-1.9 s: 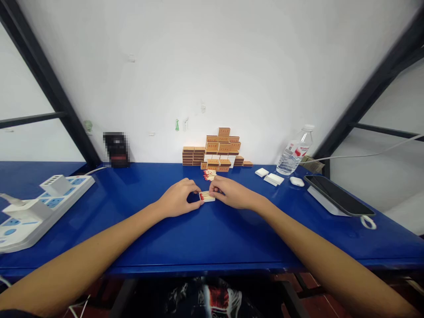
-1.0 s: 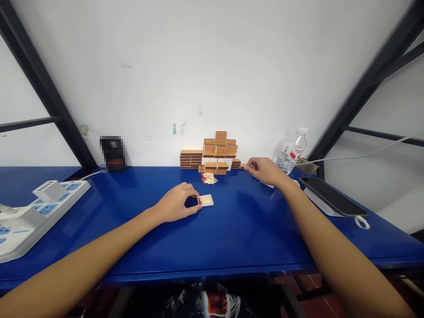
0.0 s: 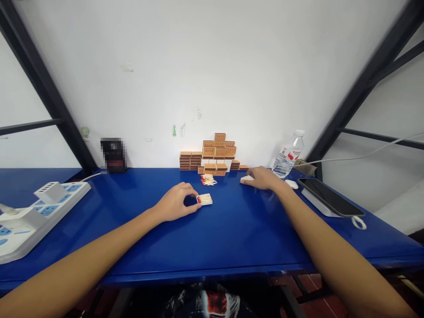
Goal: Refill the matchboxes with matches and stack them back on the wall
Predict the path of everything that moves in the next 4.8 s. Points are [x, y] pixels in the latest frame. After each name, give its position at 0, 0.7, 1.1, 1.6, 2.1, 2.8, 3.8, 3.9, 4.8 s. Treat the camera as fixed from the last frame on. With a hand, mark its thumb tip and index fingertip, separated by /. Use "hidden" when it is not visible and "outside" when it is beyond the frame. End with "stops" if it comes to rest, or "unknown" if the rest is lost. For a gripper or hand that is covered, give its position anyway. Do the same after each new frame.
white matchbox tray: [204, 200] [203, 198] [200, 188] [200, 191] [199, 188] [199, 185] [198, 185] [198, 184] [199, 190]
orange-brown matchbox sleeve: [235, 161] [236, 161] [251, 172] [256, 176] [234, 166] [211, 182] [209, 183] [209, 182] [211, 186]
left hand: [201, 205]/[200, 201] [200, 203]/[200, 198] [197, 195]/[195, 191] [197, 197]/[195, 193] [196, 194]/[193, 190] [195, 192]/[195, 186] [196, 191]/[194, 184] [196, 189]/[194, 184] [200, 191]/[197, 189]
right hand: [241, 180]/[247, 176] [237, 161]/[241, 166] [249, 155]/[251, 162] [250, 173]/[260, 174] [233, 170]/[232, 166] [215, 187]/[209, 178] [210, 186]/[201, 178] [208, 185]/[200, 177] [202, 185]/[199, 185]

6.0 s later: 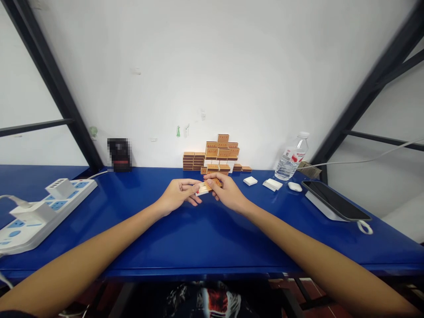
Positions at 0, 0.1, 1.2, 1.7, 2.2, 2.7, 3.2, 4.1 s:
orange-brown matchbox sleeve: [214, 184] [214, 183] [190, 151] [201, 149] stops
white matchbox tray: [250, 181] [250, 181] [250, 181] [250, 181] [250, 181] [250, 180] [210, 195] [204, 199]
left hand: [203, 186]/[204, 186] [203, 186]/[204, 184] [189, 149]/[188, 152] [200, 147]/[197, 149] [203, 144]/[199, 146] [195, 190]/[192, 190] [205, 202]/[205, 189] [202, 203]/[198, 198]

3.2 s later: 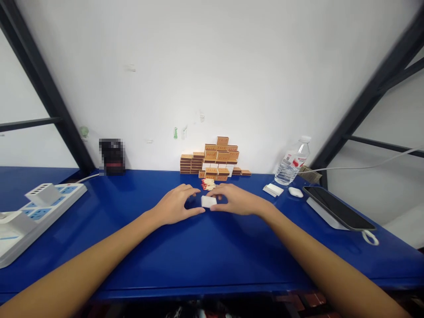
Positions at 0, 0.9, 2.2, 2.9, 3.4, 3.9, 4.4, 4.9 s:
left hand: [204, 210]/[203, 195] [200, 211]/[196, 204] stops
right hand: [212, 209]/[207, 201] [207, 183]/[209, 181] [206, 204]/[206, 203] [213, 205]/[210, 206] [211, 204]/[209, 209] [216, 207]/[212, 210] [210, 204]/[209, 208] [215, 190]/[214, 191]

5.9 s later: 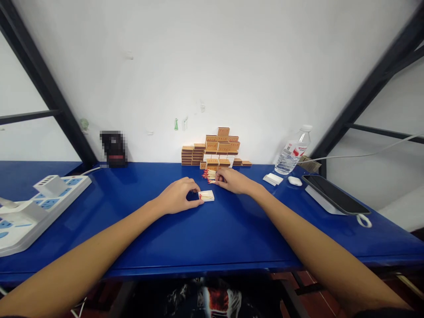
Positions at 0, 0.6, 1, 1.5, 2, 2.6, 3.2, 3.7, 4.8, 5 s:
red-tipped wooden match: hidden hidden hidden hidden hidden hidden [214, 188] [246, 241] [249, 245] [235, 231]
right hand: [216, 183]/[219, 183] [215, 185]/[217, 185] [215, 186]/[221, 190] [209, 192]/[212, 195] [214, 195]/[213, 195] [210, 195]/[211, 198] [219, 187]/[221, 190] [210, 190]/[212, 193] [255, 254]/[250, 243] [239, 233]/[240, 232]

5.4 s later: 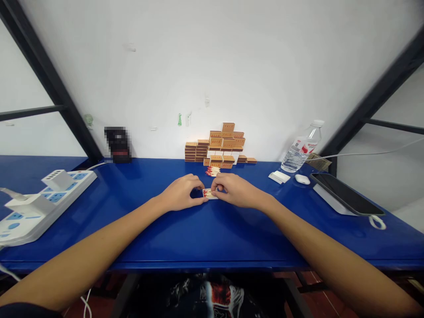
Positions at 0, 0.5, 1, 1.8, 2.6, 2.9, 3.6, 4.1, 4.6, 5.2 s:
right hand: [215, 192]/[214, 193] [215, 191]/[216, 193] [243, 167]/[244, 169] [273, 167]/[276, 168] [221, 177]/[224, 180] [217, 176]/[220, 178] [219, 174]/[222, 177] [213, 179]/[214, 182] [211, 181]/[215, 183] [219, 178]/[211, 178]

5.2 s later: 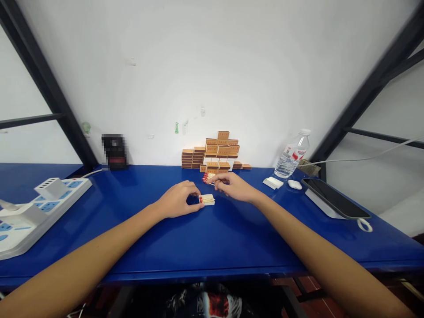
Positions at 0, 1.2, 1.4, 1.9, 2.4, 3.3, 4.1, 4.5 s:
right hand: [216, 185]/[208, 185] [211, 193]/[212, 195] [211, 196]/[212, 198] [210, 182]/[212, 180] [211, 184]/[214, 185] [213, 186]/[216, 189] [207, 194]/[208, 195] [207, 193]/[207, 196]

